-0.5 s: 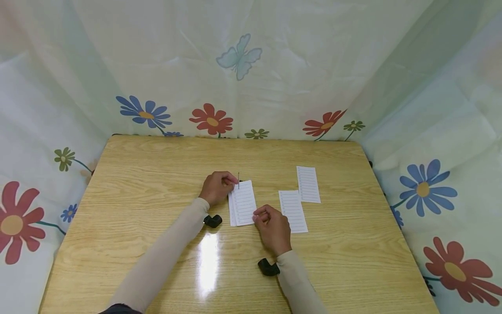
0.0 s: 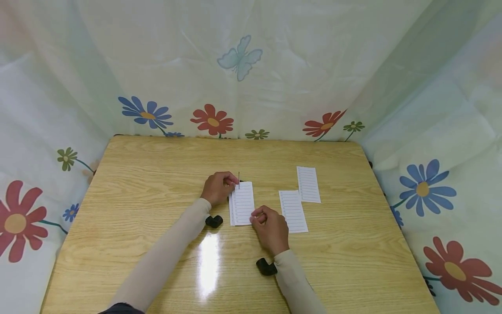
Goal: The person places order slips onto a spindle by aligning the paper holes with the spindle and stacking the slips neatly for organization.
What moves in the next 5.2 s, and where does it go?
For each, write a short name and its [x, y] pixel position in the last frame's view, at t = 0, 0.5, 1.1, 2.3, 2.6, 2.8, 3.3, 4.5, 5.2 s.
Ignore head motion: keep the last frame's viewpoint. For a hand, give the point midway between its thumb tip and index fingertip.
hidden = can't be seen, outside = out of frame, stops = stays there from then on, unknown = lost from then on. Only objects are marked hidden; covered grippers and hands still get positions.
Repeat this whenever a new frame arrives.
white lined order slip: [244, 203] [243, 203] [246, 204] [272, 210] stops
left hand: [248, 185] [247, 185] [247, 185] [250, 157] [260, 159] [267, 163] [280, 173] [287, 185] [291, 188]
right hand: [262, 217] [261, 218] [263, 221] [289, 214] [296, 215] [299, 215] [307, 218] [314, 223] [315, 226]

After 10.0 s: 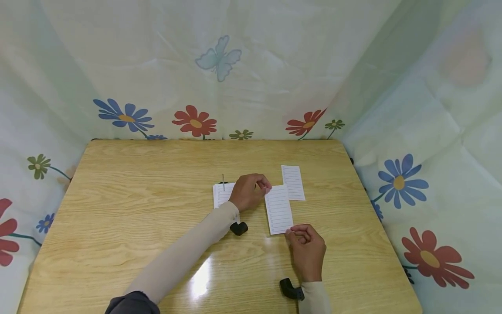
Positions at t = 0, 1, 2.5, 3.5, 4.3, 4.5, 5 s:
white lined order slip: [278, 209] [279, 204] [259, 196] [246, 194] [235, 192] [233, 192] [230, 191]
left hand: [281, 189] [281, 182] [262, 174] [246, 171] [236, 168] stops
right hand: [300, 230] [300, 226] [281, 218] [268, 216] [257, 215] [254, 214] [249, 213]

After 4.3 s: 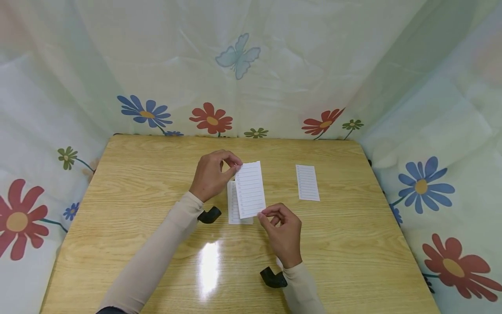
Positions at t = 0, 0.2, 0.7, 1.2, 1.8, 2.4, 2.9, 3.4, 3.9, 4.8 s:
white lined order slip: [250, 189] [248, 189] [245, 188] [245, 188] [244, 188] [244, 191] [243, 194] [241, 197] [241, 199] [239, 202]
left hand: [252, 166] [250, 165] [249, 165] [249, 164] [248, 165] [248, 168] [248, 172] [245, 175] [244, 178] [243, 179]
right hand: [271, 213] [269, 212] [264, 211] [262, 211] [262, 211] [262, 213] [261, 215] [260, 217] stops

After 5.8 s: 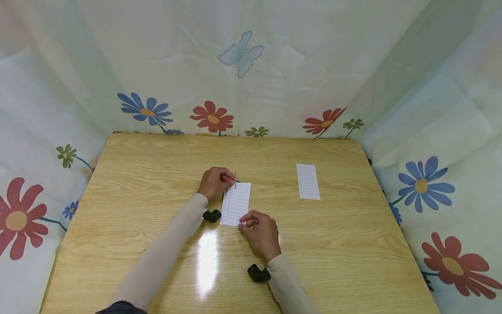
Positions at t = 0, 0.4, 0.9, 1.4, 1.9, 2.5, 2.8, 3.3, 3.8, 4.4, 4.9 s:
white lined order slip: [237, 204] [236, 204] [235, 205] [234, 194] stops
left hand: [245, 181] [245, 182] [244, 181] [236, 175] [241, 156] [266, 162] [277, 167] [287, 172] [294, 178] [298, 179] [300, 181]
right hand: [251, 223] [250, 224] [251, 229] [254, 227] [265, 221] [279, 217] [289, 214] [302, 212] [312, 209] [320, 207] [322, 206]

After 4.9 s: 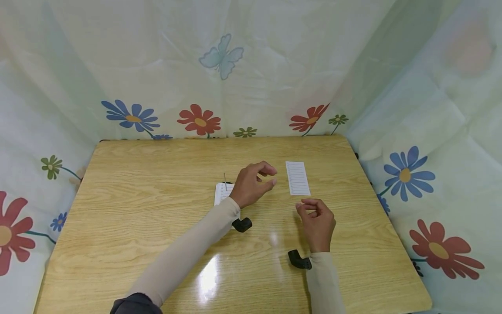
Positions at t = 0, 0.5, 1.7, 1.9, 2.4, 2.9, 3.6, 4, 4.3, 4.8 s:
left hand: [287, 178] [288, 178] [292, 172] [293, 170] [293, 167] [296, 166] [299, 164] stops
right hand: [311, 202] [311, 201] [315, 194] stops

